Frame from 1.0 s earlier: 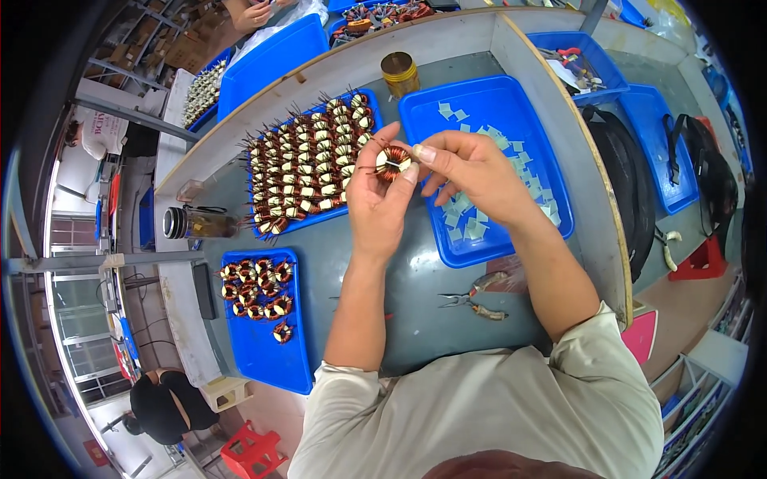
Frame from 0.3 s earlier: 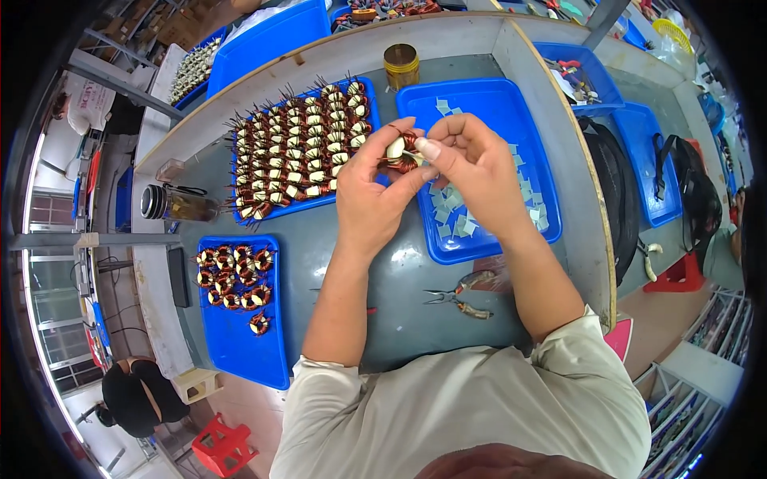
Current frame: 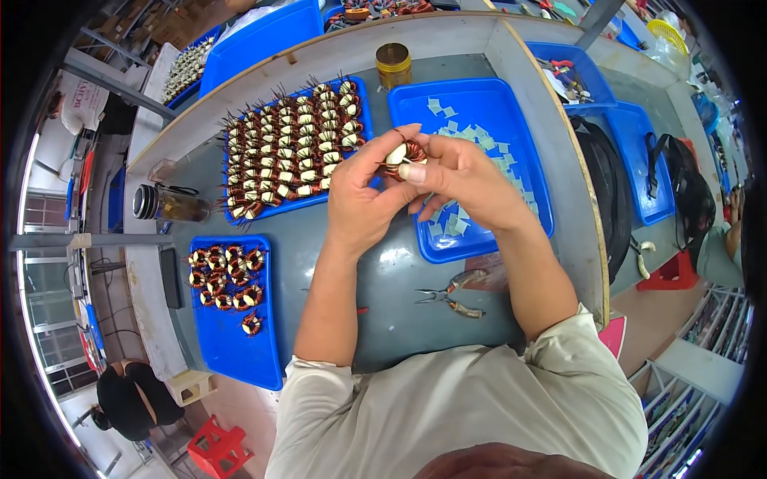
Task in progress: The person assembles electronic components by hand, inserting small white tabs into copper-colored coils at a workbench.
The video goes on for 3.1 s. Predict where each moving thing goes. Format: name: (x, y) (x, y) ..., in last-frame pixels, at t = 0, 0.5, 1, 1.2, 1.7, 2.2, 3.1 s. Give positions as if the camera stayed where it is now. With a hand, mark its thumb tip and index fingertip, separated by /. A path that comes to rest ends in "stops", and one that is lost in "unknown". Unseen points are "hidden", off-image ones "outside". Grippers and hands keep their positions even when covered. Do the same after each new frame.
copper-wound toroidal coil: (404, 159) (416, 168) (394, 156) (388, 157) (406, 170) (335, 130) (387, 162)
needle-nose pliers with worn handles: (449, 296) (449, 296) (449, 296) (449, 296) (449, 296) (449, 296) (492, 251)
left hand: (424, 179)/(411, 128) (439, 193)/(432, 139) (423, 177)/(401, 126) (419, 176)/(394, 129) (434, 192)/(418, 140) (314, 125)/(338, 110) (429, 180)/(411, 127)
right hand: (407, 166)/(393, 153) (420, 171)/(397, 156) (425, 149)/(421, 151) (421, 153)/(422, 150) (426, 166)/(429, 163) (420, 207)/(427, 193) (481, 264)/(476, 241)

